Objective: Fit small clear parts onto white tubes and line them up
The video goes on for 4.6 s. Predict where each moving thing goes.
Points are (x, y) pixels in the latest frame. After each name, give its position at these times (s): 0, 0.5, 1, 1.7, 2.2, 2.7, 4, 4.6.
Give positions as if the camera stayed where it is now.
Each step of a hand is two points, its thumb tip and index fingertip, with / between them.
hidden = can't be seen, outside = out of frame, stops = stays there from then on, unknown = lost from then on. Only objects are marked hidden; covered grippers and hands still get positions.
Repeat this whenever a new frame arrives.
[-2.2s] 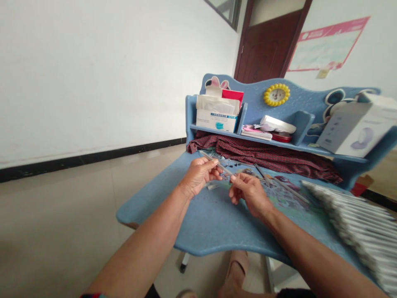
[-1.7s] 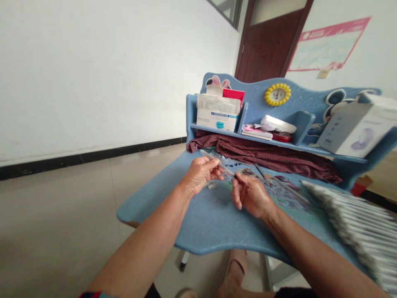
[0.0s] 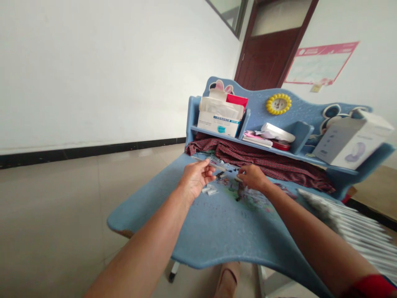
clear pen barrel: (210, 164) (210, 164) (214, 170) (217, 171) (215, 169) (215, 167) (217, 171) (227, 172)
left hand: (210, 161)/(210, 164) (210, 161)/(210, 164) (215, 164)/(214, 167) (217, 166)/(217, 170) (216, 165)/(216, 167) (217, 165)/(217, 168) (219, 167)/(219, 170) (228, 171)/(229, 174)
right hand: (238, 176)/(238, 178) (232, 172)/(231, 174) (233, 182)/(232, 184) (232, 183)/(231, 188) (230, 179)/(229, 185) (229, 178)/(230, 181) (231, 178)/(232, 185) (243, 181)/(242, 192)

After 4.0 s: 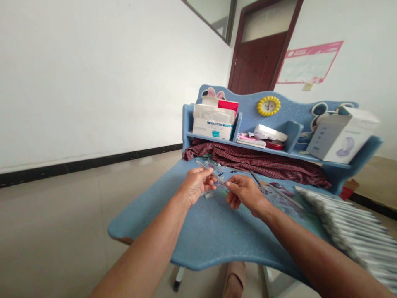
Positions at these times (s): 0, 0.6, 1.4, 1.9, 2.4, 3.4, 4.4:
clear pen barrel: (212, 175) (220, 175) (243, 175) (240, 183) (240, 182) (237, 183) (229, 191)
small clear pen tip: hidden hidden (211, 194) (213, 181) (215, 178) (214, 179) (217, 182)
left hand: (214, 170)/(214, 174) (221, 175)/(223, 177) (211, 199)/(211, 199) (216, 183)/(212, 179) (215, 181)/(213, 178) (215, 180)/(214, 179) (219, 181)/(217, 181)
right hand: (225, 180)/(227, 187) (236, 183)/(236, 193) (263, 179)/(263, 189) (260, 184)/(264, 197) (260, 184)/(263, 196) (257, 187)/(260, 199) (241, 201)/(246, 213)

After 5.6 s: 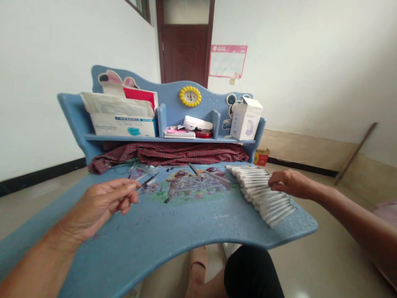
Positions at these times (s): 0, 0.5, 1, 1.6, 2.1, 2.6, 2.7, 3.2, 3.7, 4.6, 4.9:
clear pen barrel: (144, 180) (145, 180) (135, 188) (129, 193) (129, 193) (116, 194) (115, 195) (106, 196) (111, 198) (116, 195) (108, 194)
small clear pen tip: hidden hidden hidden hidden hidden (96, 180) (96, 182) (84, 190) hidden hidden hidden
thin dark pen refill: (194, 170) (194, 170) (194, 170) (194, 170) (193, 172) (191, 174) (191, 174) (161, 210) (147, 218) (131, 200) (116, 194)
left hand: (138, 189)/(140, 188) (135, 189)/(136, 188) (133, 191)/(131, 196) (123, 199)/(123, 203) (133, 194)/(133, 200) (121, 187)/(118, 192) (120, 187)/(118, 193) (110, 187)/(108, 194) (119, 188)/(115, 196) (122, 189)/(121, 194) (102, 185)/(101, 190)

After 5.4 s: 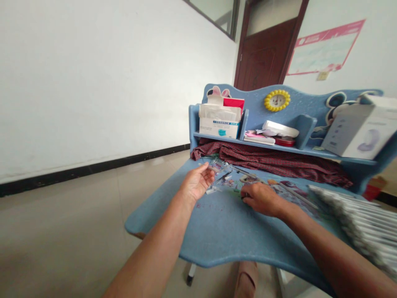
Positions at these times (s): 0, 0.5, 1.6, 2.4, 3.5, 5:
clear pen barrel: (211, 170) (218, 172) (220, 173) stops
small black end cap: (243, 197) (235, 188) (233, 189) (235, 188) stops
thin dark pen refill: (212, 171) (219, 173) stops
left hand: (208, 164)/(209, 167) (220, 169)/(221, 172) (223, 171)/(223, 173) stops
right hand: (246, 200)/(245, 202) (234, 192)/(237, 190) (232, 189)/(235, 190) (234, 186)/(232, 197) (233, 190)/(236, 195) (236, 187)/(236, 197)

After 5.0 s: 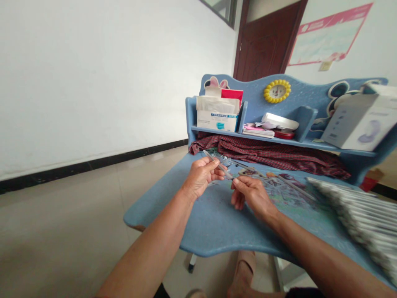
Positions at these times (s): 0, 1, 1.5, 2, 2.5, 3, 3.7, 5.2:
clear pen barrel: (219, 166) (220, 165) (220, 165) (220, 164) (219, 164) (219, 168) (220, 168) (207, 162)
small black end cap: (234, 180) (235, 178) (236, 178) (237, 178) (237, 179) (237, 178) (237, 178) (239, 193)
small clear pen tip: (204, 151) (205, 151) (205, 151) (205, 151) (205, 151) (203, 155) (205, 158) (189, 158)
thin dark pen refill: (219, 166) (220, 165) (220, 165) (220, 164) (219, 164) (219, 168) (220, 168) (207, 162)
left hand: (221, 162)/(222, 165) (221, 161)/(223, 165) (221, 161)/(222, 164) (222, 162)/(223, 163) (222, 162)/(222, 162) (225, 168)/(224, 166) (220, 164)/(228, 170) (210, 159)/(216, 161)
right hand: (233, 180)/(234, 189) (235, 179)/(232, 188) (237, 178)/(234, 186) (238, 176)/(234, 186) (238, 178)/(235, 187) (236, 179)/(237, 184) (235, 180)/(237, 181) (250, 171)/(247, 171)

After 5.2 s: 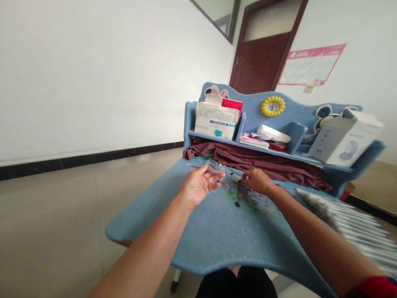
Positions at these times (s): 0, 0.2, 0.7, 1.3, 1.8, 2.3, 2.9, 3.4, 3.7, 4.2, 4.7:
clear pen barrel: (206, 169) (206, 169) (205, 168) (205, 167) (211, 171) (214, 172) (214, 173) (214, 173) (215, 173) stops
small black end cap: hidden hidden hidden (238, 177) (237, 182) (235, 181) (235, 181) (234, 182) (234, 183) stops
small clear pen tip: (188, 164) (189, 164) (188, 162) (189, 159) (196, 161) (198, 163) stops
thin dark pen refill: (206, 169) (206, 169) (205, 168) (205, 167) (211, 171) (214, 172) (214, 173) (214, 173) (215, 173) stops
left hand: (209, 166)/(215, 169) (209, 166)/(216, 169) (208, 164)/(213, 168) (211, 164)/(211, 169) (218, 170)/(218, 173) (220, 171)/(220, 175) (221, 173)/(221, 175) (221, 173)/(221, 175) (223, 174)/(223, 177) stops
right hand: (247, 181)/(243, 180) (245, 178)/(241, 177) (252, 173)/(248, 174) (240, 181)/(237, 182) (236, 186)/(238, 183) (235, 184)/(235, 180) (234, 186)/(237, 182) (234, 185)/(237, 181) (234, 186)/(237, 182) (233, 185)/(233, 187) (234, 184)/(233, 190)

